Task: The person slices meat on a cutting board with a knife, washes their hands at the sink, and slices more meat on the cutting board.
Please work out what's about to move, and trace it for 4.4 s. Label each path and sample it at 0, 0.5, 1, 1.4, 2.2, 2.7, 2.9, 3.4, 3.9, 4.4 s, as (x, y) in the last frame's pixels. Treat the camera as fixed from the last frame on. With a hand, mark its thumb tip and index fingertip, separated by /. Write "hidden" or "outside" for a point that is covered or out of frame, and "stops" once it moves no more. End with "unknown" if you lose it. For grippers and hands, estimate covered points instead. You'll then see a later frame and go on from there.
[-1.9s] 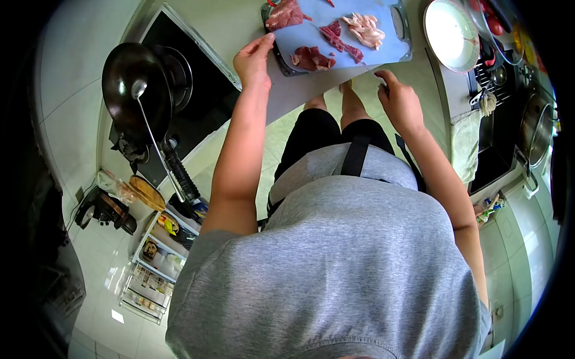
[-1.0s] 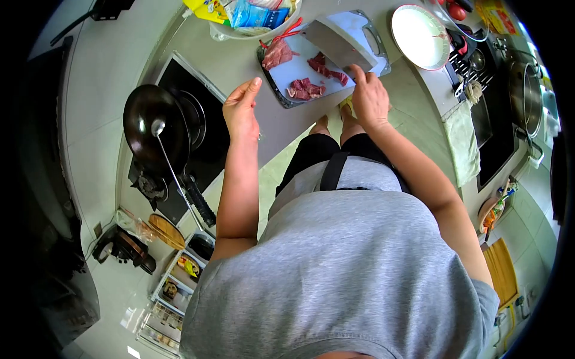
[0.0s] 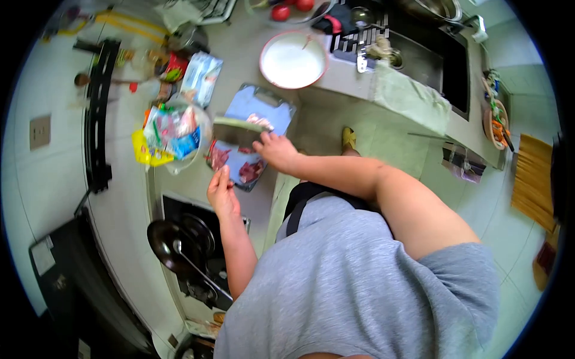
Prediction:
steel cleaver: (239, 132) (237, 136) (237, 136) (237, 136) (237, 136) (237, 136) (237, 136) (236, 134) (251, 146) (255, 148)
metal faucet handle: hidden (490, 38) (469, 24) (469, 25) (479, 34) hidden hidden hidden hidden hidden
left hand: (224, 169)/(224, 166) (366, 80)/(359, 78) (457, 41)/(456, 43) (460, 46)/(459, 47) (451, 51)/(446, 47) (389, 58)/(374, 38) (271, 141)/(258, 134) (229, 186)/(224, 182) (237, 180)/(231, 176) (234, 168)/(232, 167)
right hand: (266, 157)/(260, 145) (458, 60)/(456, 59) (465, 23)/(464, 24) (467, 22)/(465, 24) (475, 33)/(477, 29) (412, 91)/(405, 81) (307, 147)/(294, 136) (259, 150)/(252, 135) (273, 155)/(272, 148) (279, 153)/(273, 143)

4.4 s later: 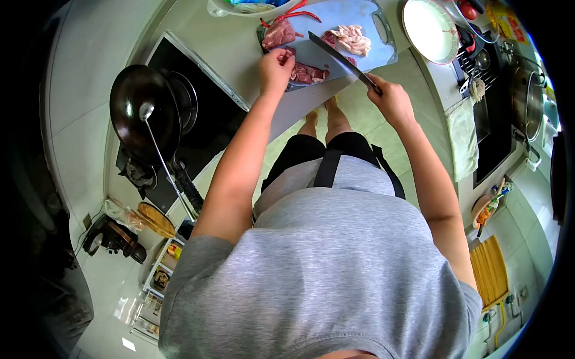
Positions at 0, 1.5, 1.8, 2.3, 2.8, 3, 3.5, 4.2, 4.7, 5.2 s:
steel cleaver: (340, 59) (319, 67) (334, 62) (339, 64) (324, 72) (321, 66) (311, 80) (300, 53) (335, 66) (335, 69)
small dark red piece of meat: (307, 74) (310, 80) (308, 76) (315, 71) (302, 73) (303, 72) (305, 70) (302, 66) (305, 63) (315, 63)
left hand: (294, 58)/(290, 56) (316, 83)/(312, 70) (302, 74)/(297, 65) (311, 61)/(304, 55) (289, 86)/(287, 80) (288, 81)/(285, 75) (302, 79)/(300, 71) (272, 56)/(263, 50) (305, 63)/(302, 54) (313, 71)/(320, 63)
right hand: (371, 88)/(368, 73) (357, 87)/(347, 74) (370, 91)/(360, 79) (369, 95)/(366, 82) (353, 100)/(350, 88) (355, 102)/(348, 85) (347, 112)/(343, 101) (331, 87)/(331, 74) (362, 99)/(361, 89) (364, 100)/(362, 90)

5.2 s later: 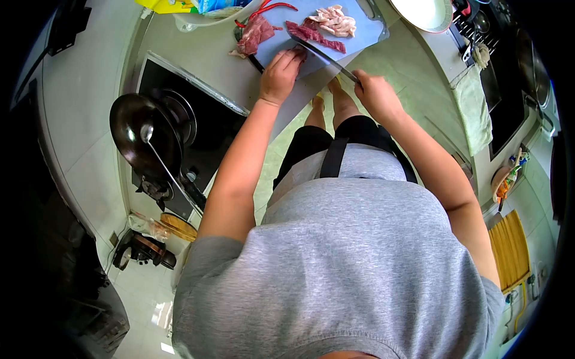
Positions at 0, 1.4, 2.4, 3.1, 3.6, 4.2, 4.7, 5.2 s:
steel cleaver: (322, 57) (305, 50) (307, 62) (298, 59) (299, 59) (280, 53) (292, 53) (297, 60)
right hand: (357, 85)/(354, 75) (354, 78)/(347, 70) (353, 82)/(346, 73) (349, 82)/(345, 75) (340, 76)/(341, 73) (321, 67)/(320, 62) (341, 70)/(332, 61) (347, 80)/(336, 70)

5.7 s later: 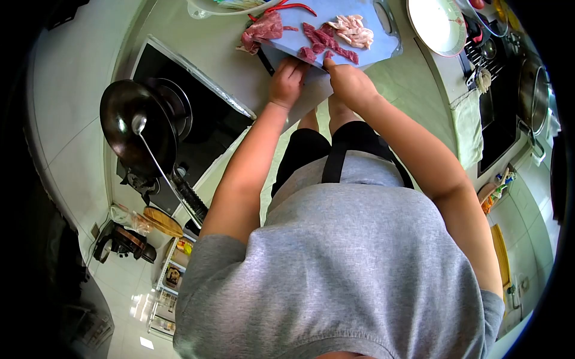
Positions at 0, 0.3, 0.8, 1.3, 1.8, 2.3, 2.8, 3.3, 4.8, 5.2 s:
steel cleaver: (293, 55) (300, 58) (317, 52) (311, 62) (299, 59) (313, 54) (309, 63) (306, 68) (326, 80) (340, 76)
left hand: (303, 70)/(308, 61) (303, 70)/(308, 62) (306, 72)/(311, 65) (301, 70)/(302, 64) (302, 71)/(309, 62) (299, 75)/(299, 67) (292, 66)/(295, 60) (290, 67)/(295, 62) (339, 30)/(340, 11) (347, 34)/(371, 32)
right hand: (334, 77)/(333, 70) (338, 83)/(338, 74) (364, 86)/(354, 73) (360, 94)/(349, 81) (334, 77)/(334, 71) (355, 86)/(352, 75) (355, 94)/(346, 81) (350, 100)/(344, 91) (369, 101)/(361, 91) (384, 103)/(376, 92)

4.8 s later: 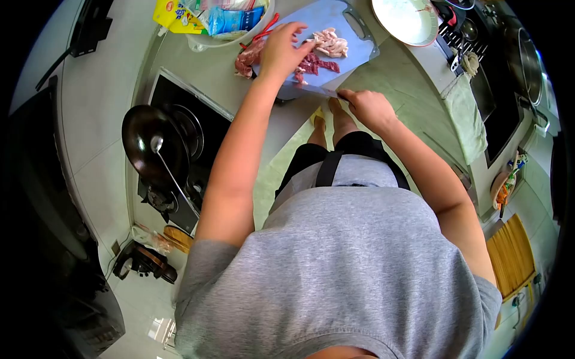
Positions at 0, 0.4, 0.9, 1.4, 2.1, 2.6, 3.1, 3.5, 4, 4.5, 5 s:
steel cleaver: (310, 91) (322, 85) (332, 69) (356, 58) (331, 46) (308, 80) (313, 60) (315, 62) stops
large pink chunk of meat: (249, 58) (249, 58) (249, 58) (249, 58) (249, 58) (253, 53) (259, 57) (280, 62) (280, 62) (286, 60) (260, 54)
pile of pale fat strips: (329, 43) (335, 43) (331, 28) (329, 23) stops
left hand: (309, 44)/(307, 28) (324, 47)/(344, 41) (323, 13)/outside (299, 53)/(303, 48) (302, 81)/(287, 63) (250, 60)/(239, 51) (264, 68)/(252, 59) (260, 71)/(252, 67) (267, 89)/(260, 82) (291, 66)/(282, 55) (271, 66)/(259, 59)
right hand: (351, 102)/(343, 96) (367, 102)/(358, 94) (377, 91)/(365, 81) (402, 78)/(390, 72) (363, 76)/(364, 71) (345, 103)/(337, 94) (341, 89)/(340, 82) (345, 91)/(344, 84) stops

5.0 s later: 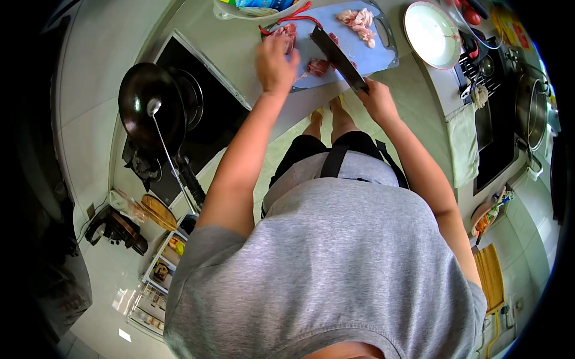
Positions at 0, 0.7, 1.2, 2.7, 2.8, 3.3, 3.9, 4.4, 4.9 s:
steel cleaver: (339, 59) (339, 64) (340, 68) (314, 49) (327, 60) (323, 65) (320, 67) (331, 59) (321, 69)
left hand: (293, 51)/(283, 41) (315, 59)/(312, 54) (317, 72)/(322, 62) (317, 69)/(323, 61) (317, 66)/(323, 59) (318, 67)/(321, 62) (311, 66)/(318, 60) (311, 70)/(319, 64) (314, 67)/(314, 63)
right hand: (360, 93)/(360, 86) (361, 99)/(358, 88) (365, 101)/(362, 89) (346, 79)/(344, 74) (358, 88)/(355, 82) (355, 111)/(355, 96) (348, 94)/(348, 91) (356, 92)/(353, 85) (351, 112)/(351, 102)

